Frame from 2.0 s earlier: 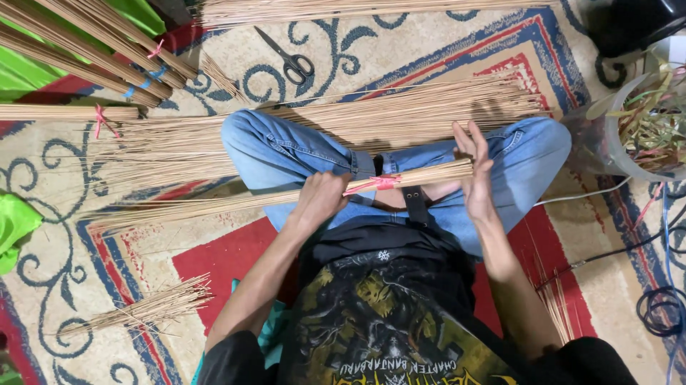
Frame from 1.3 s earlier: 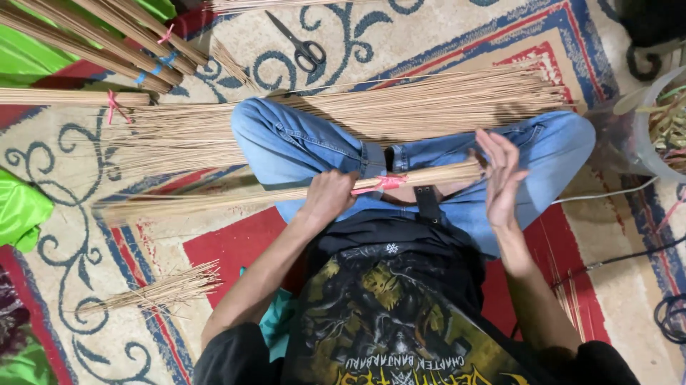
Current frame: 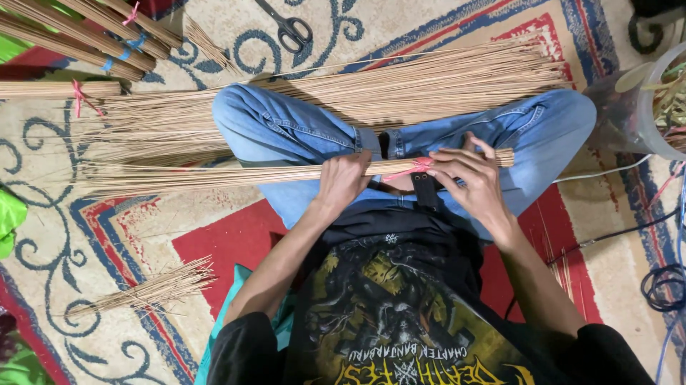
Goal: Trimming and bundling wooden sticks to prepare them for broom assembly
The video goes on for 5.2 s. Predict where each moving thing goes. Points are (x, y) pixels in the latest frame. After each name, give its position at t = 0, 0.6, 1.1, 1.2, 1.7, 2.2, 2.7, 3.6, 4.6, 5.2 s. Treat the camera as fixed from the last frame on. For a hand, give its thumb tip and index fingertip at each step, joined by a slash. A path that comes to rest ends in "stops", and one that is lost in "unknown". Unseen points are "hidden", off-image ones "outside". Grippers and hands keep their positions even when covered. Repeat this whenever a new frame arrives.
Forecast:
stick bundle tied with pink string: (295, 173) (363, 175) (412, 181) (428, 190) (502, 192) (540, 186) (566, 179) (517, 196) (507, 188) (514, 189)
left hand: (367, 173)/(363, 166) (385, 183)/(386, 174) (381, 182)/(380, 178) (406, 190)/(405, 184) (405, 188)/(399, 180) (403, 182)/(400, 178) (413, 183)/(409, 176) (341, 195)/(333, 193) (340, 187)/(327, 195) (337, 188)/(330, 191)
right hand: (431, 172)/(429, 169) (440, 195)/(452, 167) (445, 205)/(457, 201) (430, 203)/(438, 198) (443, 198)/(446, 192) (449, 192)/(457, 188) (426, 181)/(428, 173) (370, 204)/(382, 186) (372, 209)/(380, 189) (374, 189)/(386, 187)

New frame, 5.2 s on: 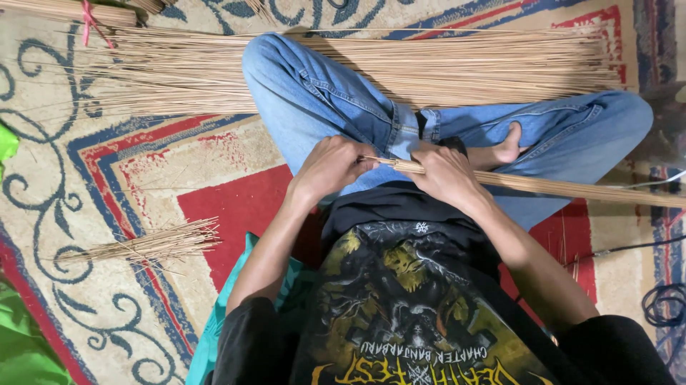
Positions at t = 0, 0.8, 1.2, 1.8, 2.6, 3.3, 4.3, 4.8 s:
stick bundle tied with pink string: (573, 190) (570, 188) (567, 186) (566, 185) (527, 196) (527, 196) (527, 196) (568, 194)
black-handled scissors: outside outside outside outside outside outside (442, 81) (450, 111)
left hand: (376, 165)/(367, 167) (315, 127)/(371, 129) (365, 137)/(366, 124) (372, 140)/(368, 131) (330, 52)/(337, 52) outside (295, 127)/(357, 116) (377, 152)/(388, 151)
right hand: (407, 171)/(420, 171) (404, 165)/(433, 175) (402, 162)/(431, 172) (401, 167)/(433, 170) (385, 70)/(384, 85) outside (458, 99)/(420, 120) (472, 129)/(423, 146)

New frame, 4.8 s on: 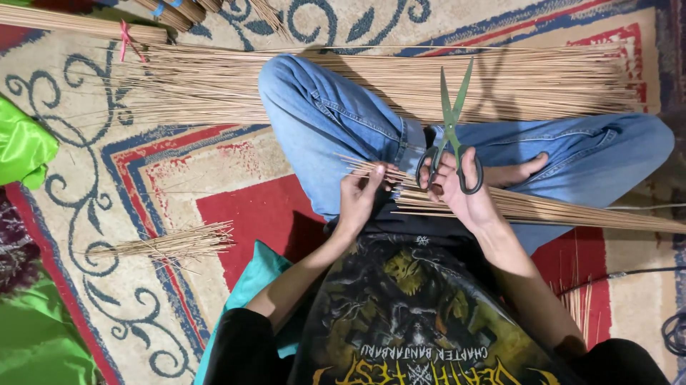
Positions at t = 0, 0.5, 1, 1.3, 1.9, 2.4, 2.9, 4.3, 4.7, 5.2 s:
stick bundle tied with pink string: (573, 215) (567, 212) (570, 213) (568, 213) (565, 213) (566, 213) (561, 210) (546, 234) stops
black-handled scissors: (450, 132) (441, 212) (423, 217) (422, 215) (400, 192) (396, 192) (396, 195) (421, 96) (380, 35) (335, 27)
short stick tips: hidden hidden hidden hidden hidden hidden hidden (303, 110) (284, 59) (259, 2)
left hand: (381, 167)/(391, 166) (382, 169)/(381, 157) (385, 169)/(380, 156) (385, 169)/(380, 156) (385, 171)/(381, 166) (385, 171)/(381, 166) (385, 171)/(381, 166) (318, 104)/(316, 101) (300, 56)/(291, 51) outside/(267, 6)
right hand: (472, 149)/(426, 162) (475, 221)/(427, 255) (452, 228)/(415, 264) (445, 224)/(413, 258) (411, 203)/(388, 232) (404, 202)/(383, 230) (402, 202)/(385, 229) (403, 112)/(408, 123) (360, 49)/(367, 47) (312, 23)/(316, 20)

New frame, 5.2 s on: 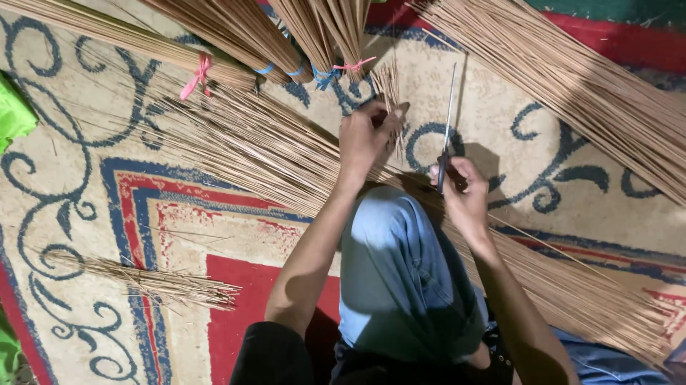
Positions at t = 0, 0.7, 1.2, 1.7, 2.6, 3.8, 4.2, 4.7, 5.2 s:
stick bundle tied with pink string: (495, 344) (495, 344) (495, 344) outside outside outside outside outside outside
black-handled scissors: (445, 148) (488, 221) (543, 327) outside outside (589, 314) (597, 320) (574, 281) (571, 284)
left hand: (400, 115)/(393, 113) (428, 227)/(425, 210) outside/(436, 363) outside (448, 367)/(459, 372) (537, 319)/(521, 278) (511, 332)/(507, 296) (503, 278)/(504, 302) (458, 246)/(453, 273)
right hand: (436, 170)/(441, 166) (479, 247)/(482, 241) (521, 348)/(520, 338) outside outside (567, 342)/(586, 336) (577, 343)/(593, 335) (576, 306)/(588, 295) (537, 384)/(531, 380)

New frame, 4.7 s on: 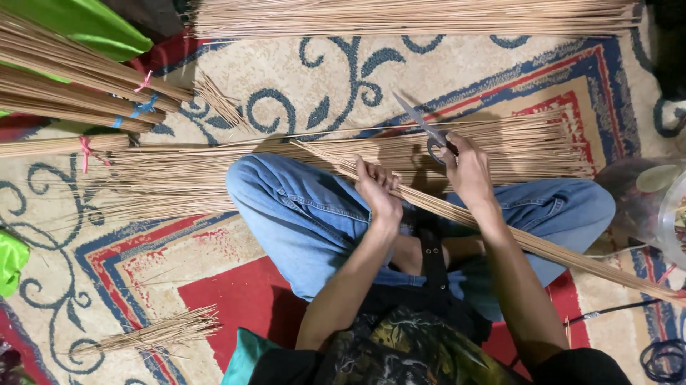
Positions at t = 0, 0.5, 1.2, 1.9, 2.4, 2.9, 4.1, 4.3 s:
stick bundle tied with pink string: (514, 237) (505, 240) (531, 184) (512, 186) (515, 187) (511, 205) (504, 198) (504, 198)
left hand: (356, 158)/(373, 177) (313, 156)/(325, 179) (306, 179)/(324, 206) (339, 210)/(359, 211) (359, 211)/(354, 194) (350, 217)/(340, 214) (402, 142)/(400, 124) (404, 141)/(407, 113)
right hand: (444, 149)/(449, 135) (447, 228)/(449, 231) (471, 202)/(467, 186) (430, 204)/(431, 189) (434, 208)/(429, 188) (446, 213)/(446, 201) (451, 155)/(453, 147) (444, 151)/(453, 141)

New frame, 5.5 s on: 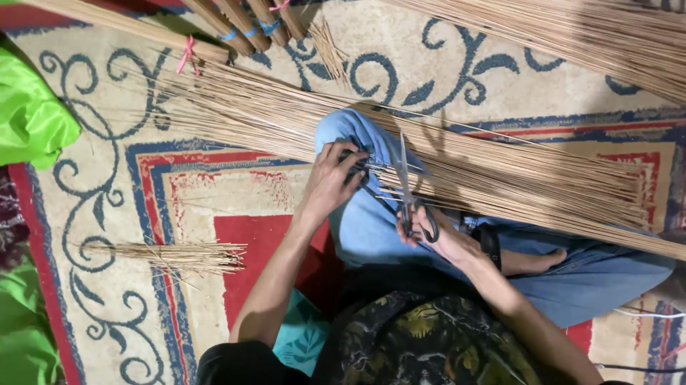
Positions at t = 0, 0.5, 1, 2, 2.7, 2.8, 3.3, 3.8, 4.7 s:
stick bundle tied with pink string: (557, 221) (567, 222) (572, 219) (578, 224) (578, 224) (578, 224) (575, 224) (575, 223) (585, 223)
black-handled scissors: (407, 196) (401, 225) (388, 226) (379, 200) stops
left hand: (364, 174)/(368, 156) (371, 173)/(369, 171) stops
right hand: (419, 207)/(398, 221) (411, 242)/(388, 252) (397, 244)/(375, 251) (379, 217)/(364, 219) (376, 218)/(364, 218) (377, 218)/(365, 217) (377, 218)/(366, 219) stops

